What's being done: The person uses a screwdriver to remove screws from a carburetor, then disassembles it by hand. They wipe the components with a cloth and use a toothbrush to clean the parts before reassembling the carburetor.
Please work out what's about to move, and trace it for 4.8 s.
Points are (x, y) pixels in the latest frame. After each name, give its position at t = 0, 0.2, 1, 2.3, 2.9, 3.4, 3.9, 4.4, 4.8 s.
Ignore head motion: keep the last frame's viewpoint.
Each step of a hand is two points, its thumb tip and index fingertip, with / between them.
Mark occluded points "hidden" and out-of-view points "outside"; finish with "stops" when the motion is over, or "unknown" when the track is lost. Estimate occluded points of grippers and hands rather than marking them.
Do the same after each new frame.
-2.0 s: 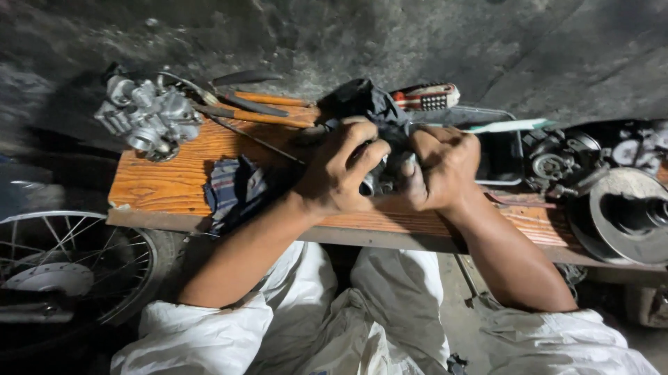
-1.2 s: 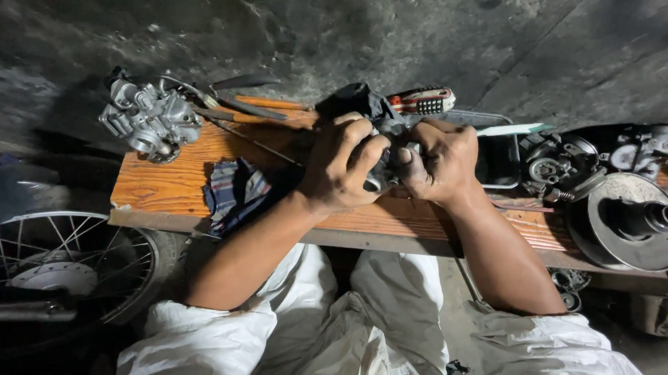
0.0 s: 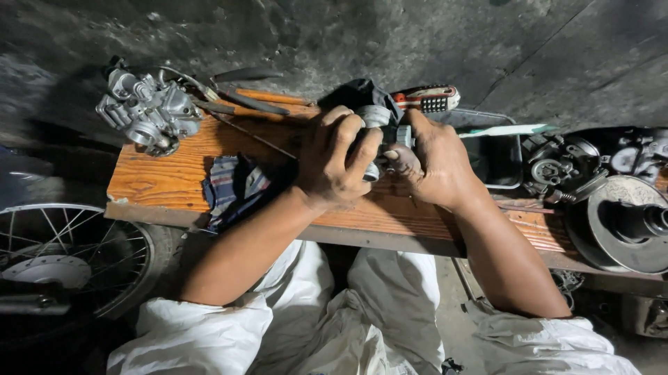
small silver carburetor body: (374, 144) (374, 141) (380, 158) (379, 161) (382, 161) (379, 160) (381, 157) (374, 159) (375, 159)
left hand: (361, 147)/(378, 131) (361, 147)/(379, 132) (387, 185)/(405, 135) (384, 182)/(403, 121) (386, 179)/(410, 128) (383, 182)/(406, 122) (384, 179)/(407, 119) (384, 182)/(397, 123) (384, 179)/(403, 120)
right hand: (391, 152)/(404, 131) (394, 152)/(401, 123) (398, 155)/(405, 130) (379, 146)/(397, 124) (386, 148)/(400, 125) (377, 147)/(399, 124) (380, 148)/(395, 117) (368, 144)/(397, 127) (380, 150)/(389, 126)

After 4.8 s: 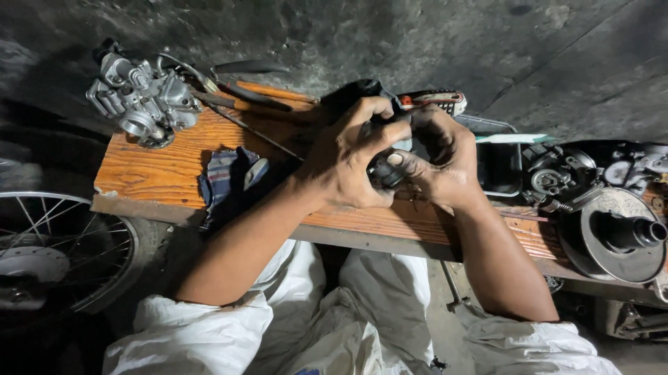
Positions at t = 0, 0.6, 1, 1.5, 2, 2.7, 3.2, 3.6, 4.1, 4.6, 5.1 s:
left hand: (390, 181)/(416, 124) (392, 184)/(415, 122) (390, 182)/(411, 127) (387, 180)/(406, 126) (388, 180)/(407, 126) (392, 182)/(411, 130) (391, 182)/(409, 128) (391, 180)/(412, 131) (391, 182)/(407, 130) (391, 186)/(410, 137) (396, 187)/(416, 132)
right hand: (390, 153)/(400, 128) (385, 146)/(406, 128) (387, 153)/(400, 129) (377, 145)/(405, 125) (384, 156)/(398, 130) (388, 156)/(397, 134) (380, 149)/(402, 132) (384, 158)/(400, 130) (378, 152)/(397, 133) (388, 161)/(389, 138) (389, 157)/(405, 133)

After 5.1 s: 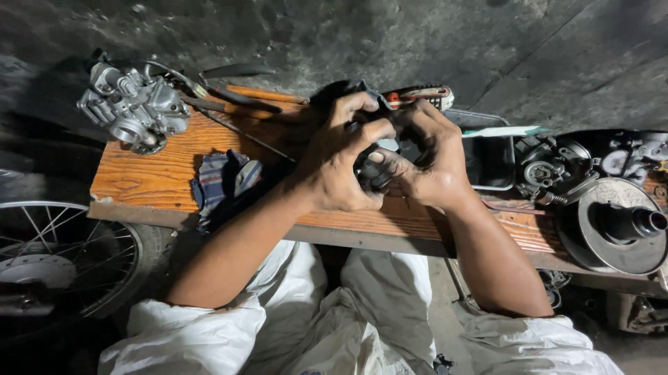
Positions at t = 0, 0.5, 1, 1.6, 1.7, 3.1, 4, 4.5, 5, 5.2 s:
small silver carburetor body: (371, 165) (373, 164) (374, 165) (377, 160) (379, 158) (364, 145) (353, 137) (322, 112) (332, 117) (336, 122)
round metal carburetor cap: (387, 144) (388, 142) (391, 143) (400, 135) (409, 131) (442, 100) (437, 105) (382, 145) (382, 158) (382, 163)
thin coil spring: hidden hidden hidden hidden hidden (393, 96) (373, 83) (325, 53) (339, 60) (347, 65)
left hand: (381, 184)/(395, 129) (384, 182)/(401, 129) (381, 181)/(397, 129) (382, 184)/(406, 120) (385, 185)/(410, 117) (385, 173)/(378, 106) (370, 163)/(363, 101) (347, 132)/(317, 73) (356, 139)/(330, 80) (359, 144)/(337, 84)
right hand: (370, 154)/(386, 130) (376, 154)/(383, 130) (367, 154)/(388, 132) (386, 142)/(382, 107) (398, 133)/(391, 102) (475, 90)/(430, 78) (453, 113)/(430, 84) (375, 162)/(405, 149) (382, 199)/(379, 157) (381, 197)/(381, 159)

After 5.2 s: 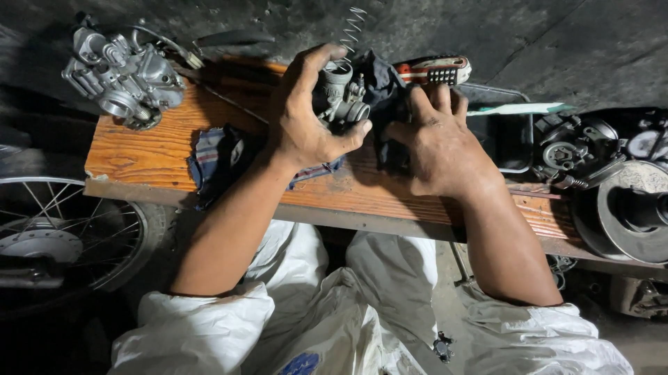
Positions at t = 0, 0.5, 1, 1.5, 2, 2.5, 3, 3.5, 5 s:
small silver carburetor body: (340, 96) (365, 137) (364, 137) (295, 86) (322, 103) (320, 96) (254, 103) (278, 108) (358, 151)
thin coil spring: (354, 30) (411, 77) (493, 90) (375, 117) (365, 126) (356, 134) (348, 141) (348, 141) hidden
dark grey rag: (380, 83) (380, 83) (380, 83) (380, 83) (380, 83) (380, 83) (380, 83) (380, 83) (360, 48)
blue plaid cloth: (222, 161) (222, 161) (222, 161) (222, 161) (222, 161) (223, 156) (201, 152) (170, 158) (170, 158)
left hand: (365, 121)/(342, 52) (380, 164)/(382, 98) (379, 163)/(378, 93) (322, 113)/(270, 45) (347, 132)/(310, 66) (338, 127)/(311, 57) (274, 131)/(239, 67) (299, 147)/(285, 64) (369, 183)/(379, 117)
right hand: (387, 179)/(389, 138) (421, 112)/(437, 58) (504, 97)/(521, 79) (391, 113)/(405, 103) (380, 150)/(388, 124) (385, 150)/(391, 119) (382, 142)/(394, 117) (384, 129)/(400, 117) (397, 88)/(399, 55)

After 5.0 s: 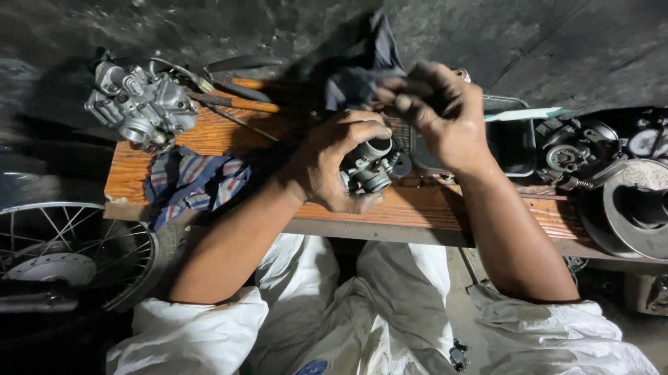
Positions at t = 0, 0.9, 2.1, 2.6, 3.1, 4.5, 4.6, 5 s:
dark grey rag: (365, 69) (332, 79) stops
left hand: (379, 194)/(386, 132) (386, 200)/(390, 111) (376, 200)/(384, 111) (380, 192)/(383, 107) (387, 196)/(388, 104) (385, 208)/(383, 102) stops
right hand: (401, 103)/(401, 72) (411, 142)/(413, 120) (398, 133)/(400, 114) (400, 147)/(407, 131) (377, 157)/(383, 148) (391, 154)/(404, 142) (390, 154)/(404, 145) (384, 151)/(396, 148)

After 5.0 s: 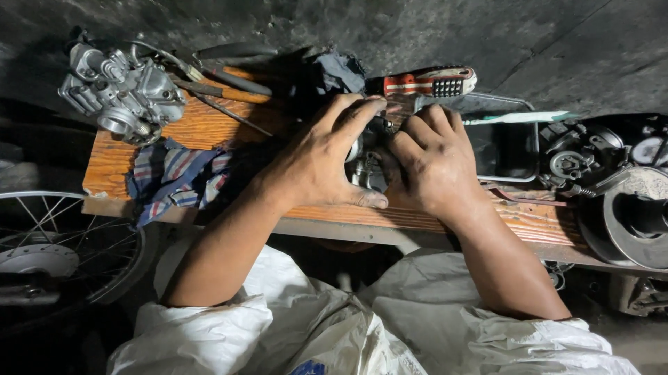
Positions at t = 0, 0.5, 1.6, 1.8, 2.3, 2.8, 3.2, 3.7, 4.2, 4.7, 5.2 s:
left hand: (387, 210)/(386, 103) (386, 209)/(381, 101) (390, 203)/(380, 102) (389, 205)/(381, 100) (392, 202)/(380, 101) (392, 201)/(380, 101) (393, 203)/(381, 101) (392, 202)/(380, 100) (391, 202)/(381, 101) (378, 208)/(380, 106) (354, 190)/(392, 125)
right hand: (386, 153)/(398, 150) (385, 164)/(397, 147) (384, 155)/(395, 146) (388, 164)/(399, 148) (388, 157)/(400, 145) (383, 149)/(393, 146) (385, 146)/(390, 145) (386, 152)/(390, 142) (383, 148)/(391, 145) (382, 146)/(395, 142) (450, 105)/(474, 81)

